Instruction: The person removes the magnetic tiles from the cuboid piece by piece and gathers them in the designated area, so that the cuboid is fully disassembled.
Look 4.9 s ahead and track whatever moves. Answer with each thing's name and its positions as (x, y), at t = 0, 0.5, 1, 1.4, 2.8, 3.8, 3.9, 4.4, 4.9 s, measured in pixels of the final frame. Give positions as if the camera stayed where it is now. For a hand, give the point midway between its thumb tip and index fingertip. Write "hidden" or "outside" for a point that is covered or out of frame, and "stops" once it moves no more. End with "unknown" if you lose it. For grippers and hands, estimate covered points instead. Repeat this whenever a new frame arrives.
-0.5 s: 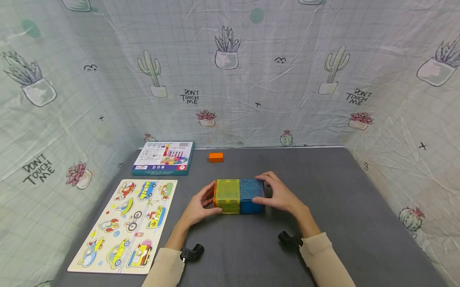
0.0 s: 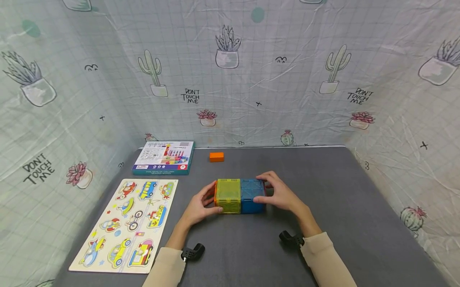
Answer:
right hand: (254, 189) (254, 189) (254, 190) (254, 190) (259, 189) (260, 186) (260, 186) (260, 182) (261, 178)

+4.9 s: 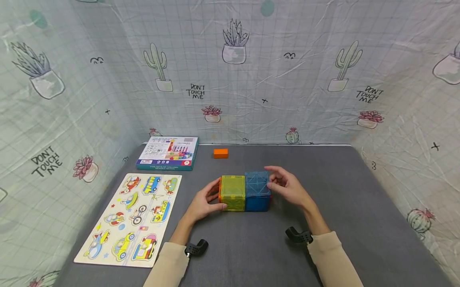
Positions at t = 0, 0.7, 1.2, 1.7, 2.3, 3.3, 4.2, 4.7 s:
blue square magnetic tile: (257, 183) (258, 180) (266, 170) (275, 162) (285, 158) stops
right hand: (266, 177) (269, 175) (276, 167) (285, 161) (295, 156) stops

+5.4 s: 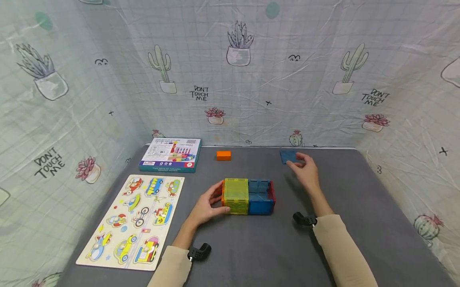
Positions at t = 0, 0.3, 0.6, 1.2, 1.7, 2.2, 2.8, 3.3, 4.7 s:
right hand: (292, 157) (290, 157) (288, 159) (282, 161) (273, 169) (268, 179) (269, 184) (268, 188) (272, 187)

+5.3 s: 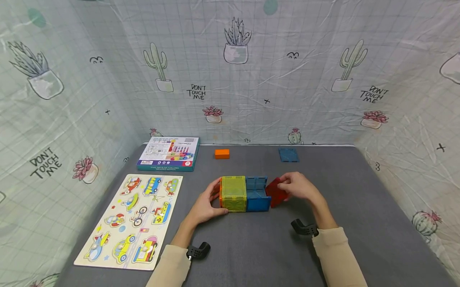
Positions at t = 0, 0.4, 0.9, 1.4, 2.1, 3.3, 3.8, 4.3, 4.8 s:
red square magnetic tile: (277, 192) (278, 191) (277, 189) (276, 186) (274, 182) (295, 165) (315, 161) stops
right hand: (277, 185) (281, 185) (283, 185) (282, 183) (281, 181) (306, 165) (325, 163) stops

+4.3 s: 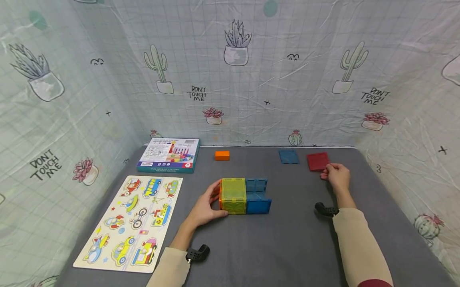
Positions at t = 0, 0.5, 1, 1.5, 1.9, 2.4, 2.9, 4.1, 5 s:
right hand: (328, 165) (327, 164) (326, 162) (325, 161) (325, 160) (323, 162) (320, 160) (295, 155) (269, 182)

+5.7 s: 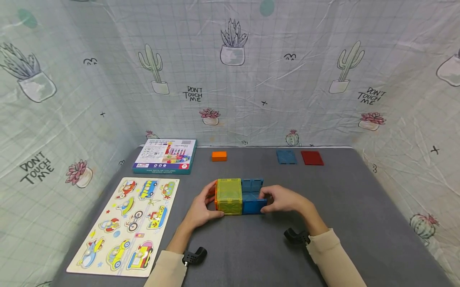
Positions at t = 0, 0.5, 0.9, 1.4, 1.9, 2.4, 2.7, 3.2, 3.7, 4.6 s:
blue square magnetic tile: (254, 206) (255, 207) (255, 207) (255, 207) (257, 206) (258, 205) (258, 204) (263, 199) (270, 185) (284, 166)
right hand: (260, 209) (263, 210) (265, 208) (265, 209) (267, 207) (267, 206) (267, 204) (267, 194) (274, 181) (291, 168)

